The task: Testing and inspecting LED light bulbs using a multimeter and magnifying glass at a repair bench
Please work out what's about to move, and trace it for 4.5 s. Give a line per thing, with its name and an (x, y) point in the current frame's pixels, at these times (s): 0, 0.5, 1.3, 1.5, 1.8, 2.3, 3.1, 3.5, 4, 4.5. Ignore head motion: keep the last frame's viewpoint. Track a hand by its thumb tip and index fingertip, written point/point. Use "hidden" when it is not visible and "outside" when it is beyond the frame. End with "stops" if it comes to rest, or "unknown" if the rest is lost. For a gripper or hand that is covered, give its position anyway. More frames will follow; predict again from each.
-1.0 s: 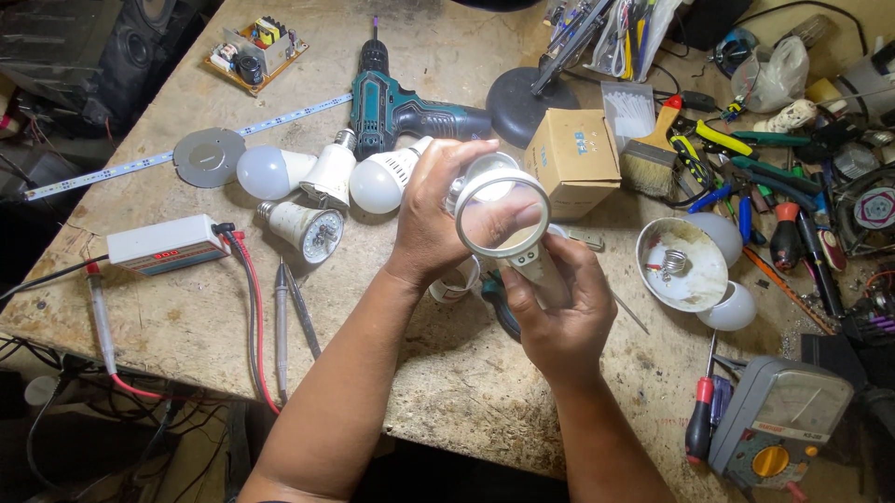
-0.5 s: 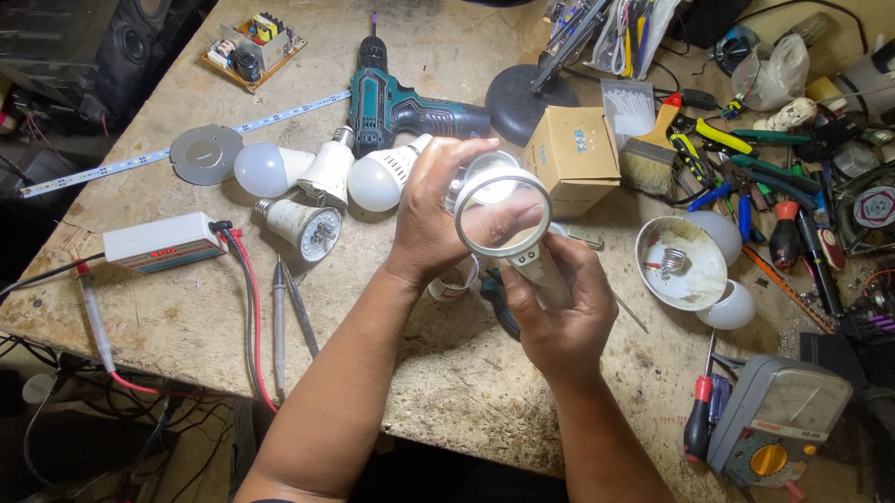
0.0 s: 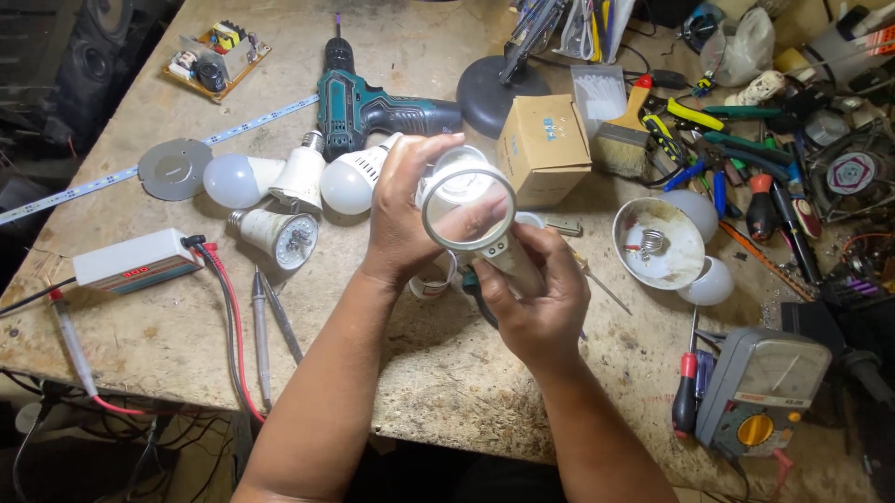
white LED bulb without its dome: (453, 173) (447, 170) (482, 225) (476, 244) (492, 248) (461, 264) (381, 302) (406, 340) (393, 338) (395, 340)
handheld magnifying glass: (481, 226) (596, 182) (552, 318) stops
black corded soldering iron: (870, 377) (870, 377) (870, 377) (870, 377) (870, 377) (870, 377) (870, 377) (870, 377) outside outside
left hand: (504, 210)/(459, 134) (489, 191)/(442, 119) (509, 243)/(481, 186) (499, 261)/(476, 211) (514, 262)/(494, 216) (483, 274)/(459, 235) (410, 308)/(379, 270) (440, 354)/(400, 302) (423, 351)/(391, 306) (426, 353)/(392, 306)
right hand: (480, 263)/(515, 230) (579, 244)/(607, 210) outside outside outside outside outside (889, 456)/outside outside outside

